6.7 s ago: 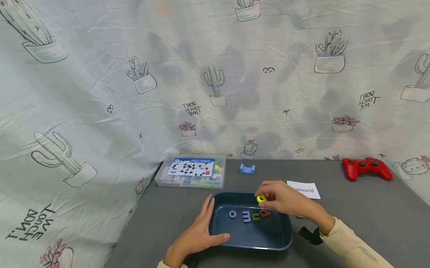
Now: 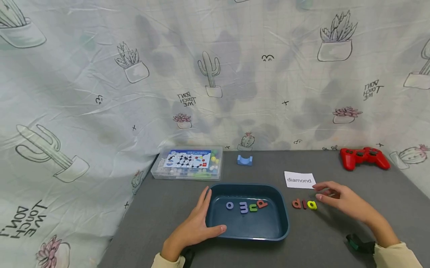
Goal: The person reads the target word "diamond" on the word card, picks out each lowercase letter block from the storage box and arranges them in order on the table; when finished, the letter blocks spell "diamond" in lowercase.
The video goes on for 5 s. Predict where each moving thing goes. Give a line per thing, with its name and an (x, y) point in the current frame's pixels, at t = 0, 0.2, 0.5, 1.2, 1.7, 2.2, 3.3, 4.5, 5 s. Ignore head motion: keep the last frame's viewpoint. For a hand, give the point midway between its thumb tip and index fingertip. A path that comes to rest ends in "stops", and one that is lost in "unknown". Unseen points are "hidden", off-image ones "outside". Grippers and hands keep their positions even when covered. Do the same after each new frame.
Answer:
right hand: (315, 194) (318, 180) (305, 166) (247, 167) (232, 183) (236, 204) (239, 219) (236, 219) (233, 206)

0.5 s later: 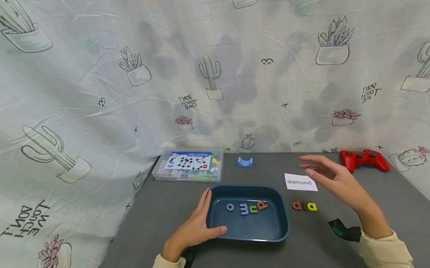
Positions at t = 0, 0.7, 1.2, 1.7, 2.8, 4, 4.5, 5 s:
purple letter m block: (244, 209) (244, 209) (244, 209) (244, 209) (243, 212) (241, 213) (240, 202) (243, 198)
right hand: (304, 167) (247, 168) (232, 184) (236, 205) (239, 220) (236, 220) (234, 207) (236, 203)

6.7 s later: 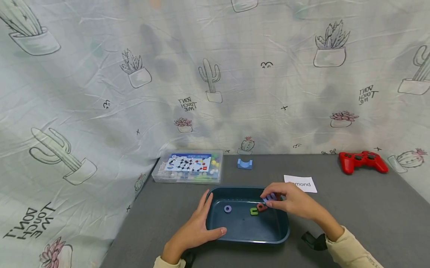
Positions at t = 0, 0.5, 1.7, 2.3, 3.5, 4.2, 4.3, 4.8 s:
purple letter m block: (269, 198) (267, 197) (276, 197) (280, 193) (281, 199) (284, 200) (285, 200) (293, 198)
right hand: (262, 202) (263, 198) (271, 201) (279, 196) (280, 198) (283, 199) (283, 199) (292, 198)

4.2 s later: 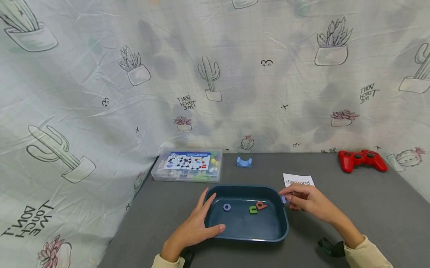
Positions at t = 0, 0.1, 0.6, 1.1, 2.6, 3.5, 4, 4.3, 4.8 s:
purple letter m block: (284, 199) (284, 199) (292, 196) (306, 193) (321, 206) stops
right hand: (283, 198) (283, 198) (292, 197) (307, 197) (325, 211) (324, 210) stops

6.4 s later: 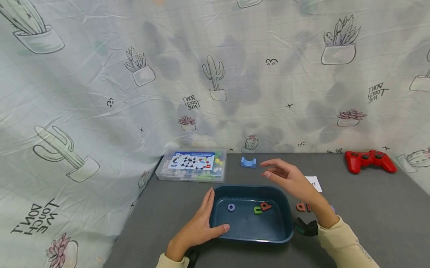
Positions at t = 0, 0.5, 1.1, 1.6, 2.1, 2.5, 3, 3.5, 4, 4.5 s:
right hand: (263, 171) (238, 172) (223, 182) (222, 198) (224, 210) (228, 212) (228, 214) (225, 214) stops

